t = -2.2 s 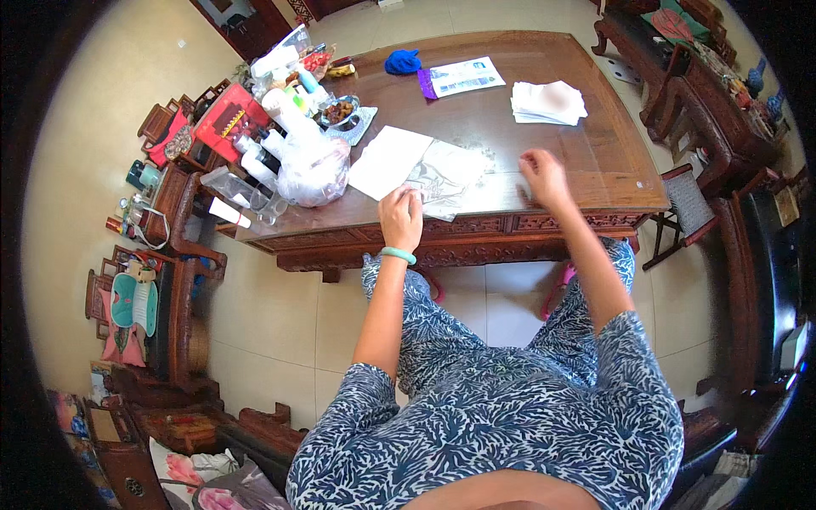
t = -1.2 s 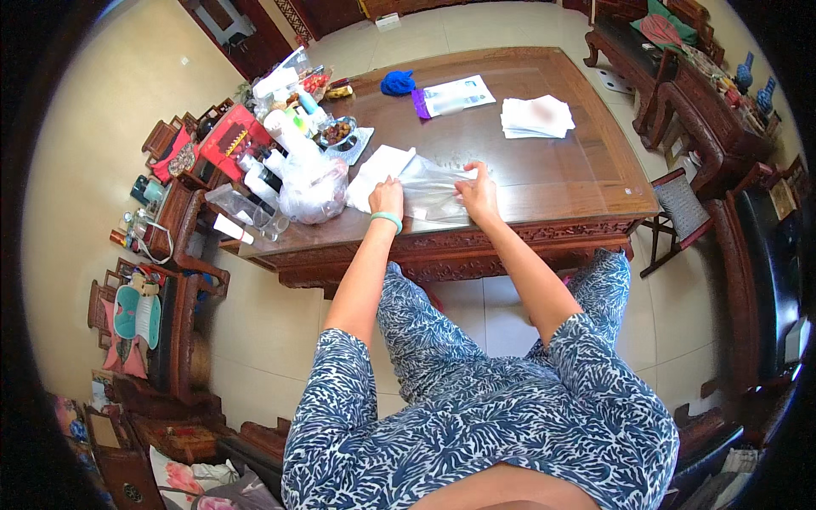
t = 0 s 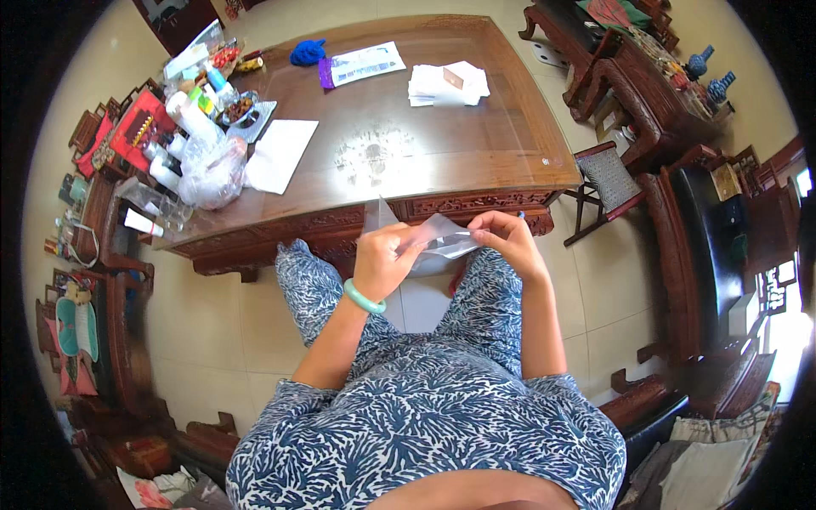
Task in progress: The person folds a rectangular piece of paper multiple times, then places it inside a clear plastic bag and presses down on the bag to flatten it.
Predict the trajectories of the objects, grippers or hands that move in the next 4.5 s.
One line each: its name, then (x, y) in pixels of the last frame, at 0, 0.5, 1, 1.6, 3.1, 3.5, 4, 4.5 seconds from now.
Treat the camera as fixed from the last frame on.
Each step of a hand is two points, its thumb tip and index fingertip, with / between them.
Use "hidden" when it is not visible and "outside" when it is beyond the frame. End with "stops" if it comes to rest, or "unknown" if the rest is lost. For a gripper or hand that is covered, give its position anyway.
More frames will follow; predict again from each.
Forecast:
clear plastic bag: (427, 237) (428, 267) (401, 263) (400, 261) (444, 241) (429, 235) (426, 240) (423, 257)
left hand: (425, 242)/(427, 232) (398, 255)/(399, 246) (370, 265)/(373, 268) (376, 265)/(386, 261) (390, 245)/(399, 245) (386, 240)/(377, 222) (376, 247)/(369, 239) (365, 249)/(351, 238)
right hand: (478, 235)/(475, 224) (460, 236)/(455, 206) (440, 235)/(443, 215) (395, 271)/(413, 248) (481, 218)/(477, 212) (476, 230)/(470, 196) (475, 237)/(464, 207) (466, 243)/(470, 202)

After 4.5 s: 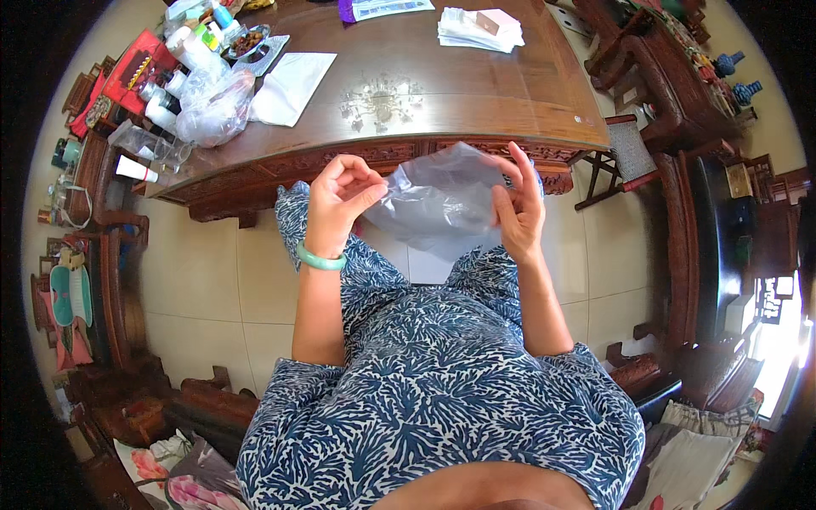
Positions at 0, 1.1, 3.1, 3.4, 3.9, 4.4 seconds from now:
clear plastic bag: (444, 204) (411, 200) (440, 102) stops
left hand: (382, 190)/(367, 176) (379, 109)/(379, 93) unknown
right hand: (495, 192)/(503, 149) (474, 117)/(478, 107) (522, 186)/(525, 176) (491, 178)/(497, 164) (472, 160)/(485, 151) (479, 154)/(482, 155)

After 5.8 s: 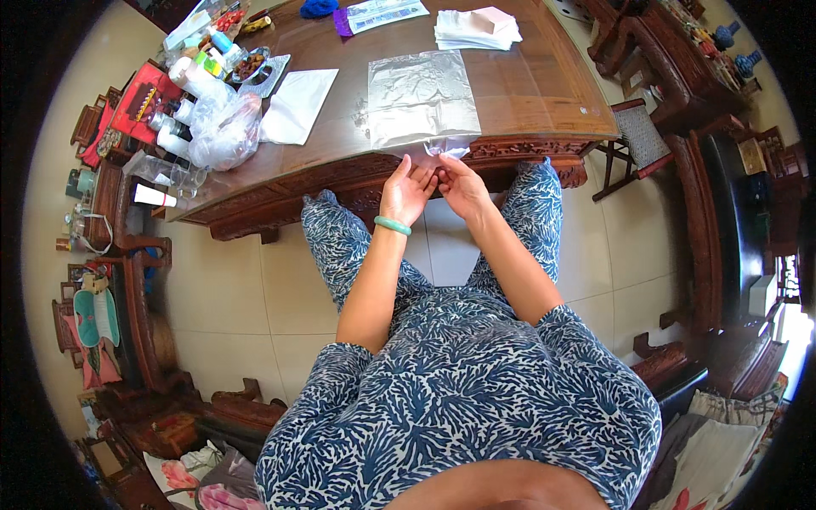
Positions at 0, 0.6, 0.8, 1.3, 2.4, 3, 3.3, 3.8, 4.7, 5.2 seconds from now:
clear plastic bag: (422, 103) (425, 111) (427, 114) (431, 117) (437, 123) (439, 123) (438, 124) (446, 125) stops
left hand: (403, 157)/(419, 157) (397, 170)/(385, 165) (394, 172)/(369, 156) (381, 198)/(394, 167) (405, 179)/(402, 177) (401, 163)/(398, 161) (398, 137)/(399, 137) (399, 119)/(389, 97) (400, 117)/(392, 99) (394, 116)/(385, 96)
right hand: (443, 155)/(443, 157) (467, 154)/(473, 155) (478, 158)/(496, 155) (502, 176)/(487, 161) (512, 166)/(512, 165) (511, 140)/(511, 141) (506, 108)/(502, 111) (482, 103)/(492, 86) (489, 99)/(499, 86) (494, 98)/(504, 83)

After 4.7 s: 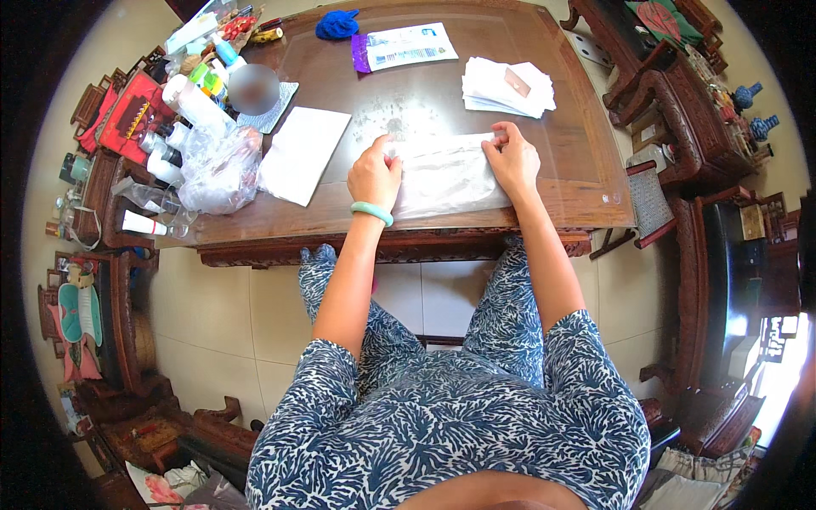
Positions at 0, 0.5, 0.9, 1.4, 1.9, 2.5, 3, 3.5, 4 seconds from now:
clear plastic bag: (446, 175) (445, 174) (446, 170) (444, 167) (443, 167) (445, 166) (428, 153) (416, 152) (416, 152)
left hand: (398, 160)/(391, 141) (392, 158)/(384, 138) (423, 158)/(424, 135) (434, 166)/(430, 139) (433, 169)/(425, 134) (443, 184)/(432, 150) (451, 178)/(422, 145) (440, 173)/(390, 139) (428, 171)/(386, 133)
right hand: (486, 144)/(496, 130) (490, 142)/(501, 127) (469, 149)/(466, 127) (444, 174)/(441, 143) (442, 179)/(452, 144) (437, 161)/(452, 130) (460, 146)/(475, 115) (473, 112)/(479, 86) (475, 96)/(470, 74)

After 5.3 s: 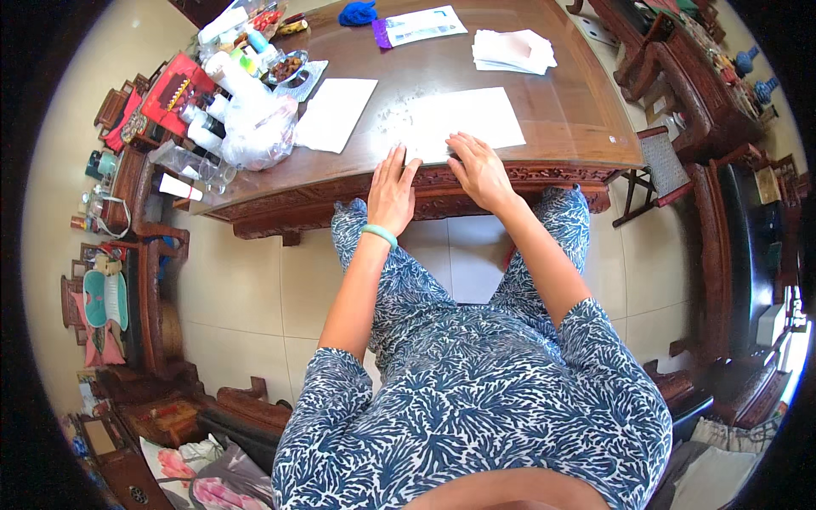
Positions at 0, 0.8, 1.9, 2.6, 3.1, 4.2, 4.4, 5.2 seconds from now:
clear plastic bag: (462, 124) (466, 123) (471, 120) (471, 130) (474, 139) (481, 144) stops
left hand: (409, 187)/(418, 160) (412, 189)/(420, 154) (420, 134)/(436, 124) (424, 142)/(420, 140) (454, 115)/(455, 103) (469, 114)/(469, 94) (470, 115)/(470, 94) (489, 149)/(497, 121)
right hand: (453, 160)/(452, 141) (427, 159)/(433, 150) (432, 149)/(438, 146) (471, 160)/(474, 156) (504, 151)/(503, 154) (519, 153)/(519, 158) (518, 154)/(519, 158) (512, 174)/(504, 173)

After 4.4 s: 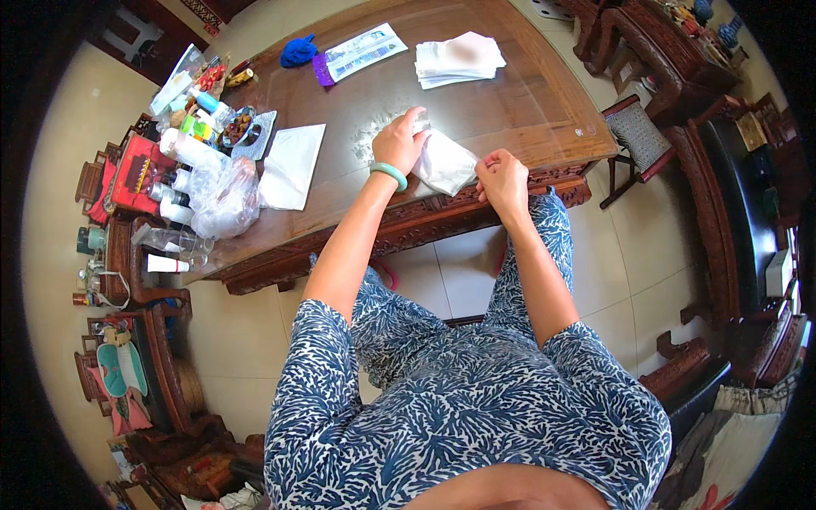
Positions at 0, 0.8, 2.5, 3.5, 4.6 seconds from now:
clear plastic bag: (442, 162) (441, 160) (433, 167) (457, 199) (491, 188)
left hand: (426, 133)/(422, 112) (452, 164)/(454, 133) (444, 189)/(460, 159) (464, 241)/(484, 217) (440, 180)/(469, 163)
right hand: (481, 164)/(483, 167) (478, 187)/(470, 187) (473, 186)/(470, 163) (479, 167)/(447, 186) (564, 197)/(506, 182)

